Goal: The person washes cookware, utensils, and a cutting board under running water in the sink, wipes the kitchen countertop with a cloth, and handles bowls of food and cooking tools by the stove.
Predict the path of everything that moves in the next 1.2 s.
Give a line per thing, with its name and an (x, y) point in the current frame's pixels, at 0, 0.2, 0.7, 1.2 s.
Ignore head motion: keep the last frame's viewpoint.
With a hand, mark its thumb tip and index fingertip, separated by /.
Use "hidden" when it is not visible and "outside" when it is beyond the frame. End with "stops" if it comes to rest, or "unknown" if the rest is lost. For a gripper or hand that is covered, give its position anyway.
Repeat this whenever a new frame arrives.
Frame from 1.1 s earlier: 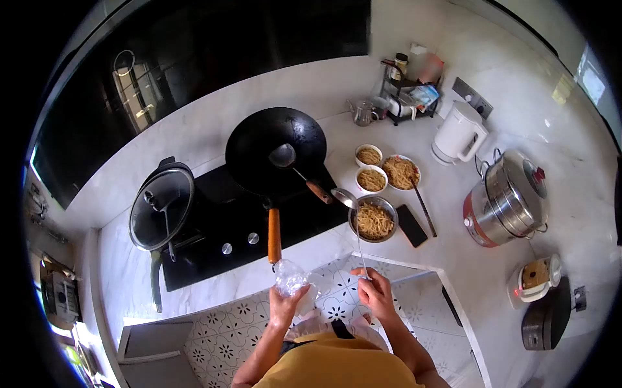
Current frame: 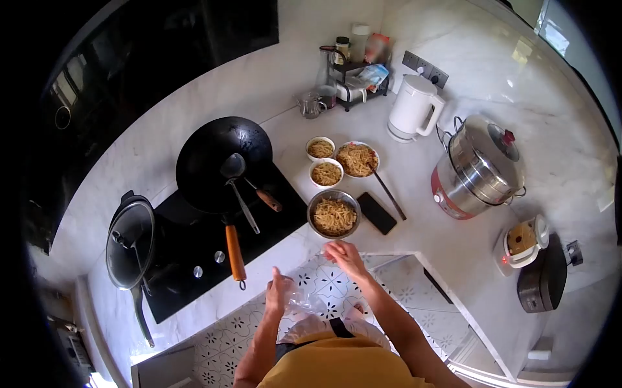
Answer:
clear plastic bag: (302, 300) (320, 281) (325, 266) (320, 259)
pair of dark chopsticks: (388, 192) (388, 192) (383, 186) (384, 166)
left hand: (277, 269)/(291, 279) (314, 250)/(312, 248) (322, 237)/(314, 228) (320, 236)/(316, 224)
right hand: (328, 246)/(325, 249) (364, 236)/(360, 238) (387, 193)/(390, 185) (381, 166)/(382, 169)

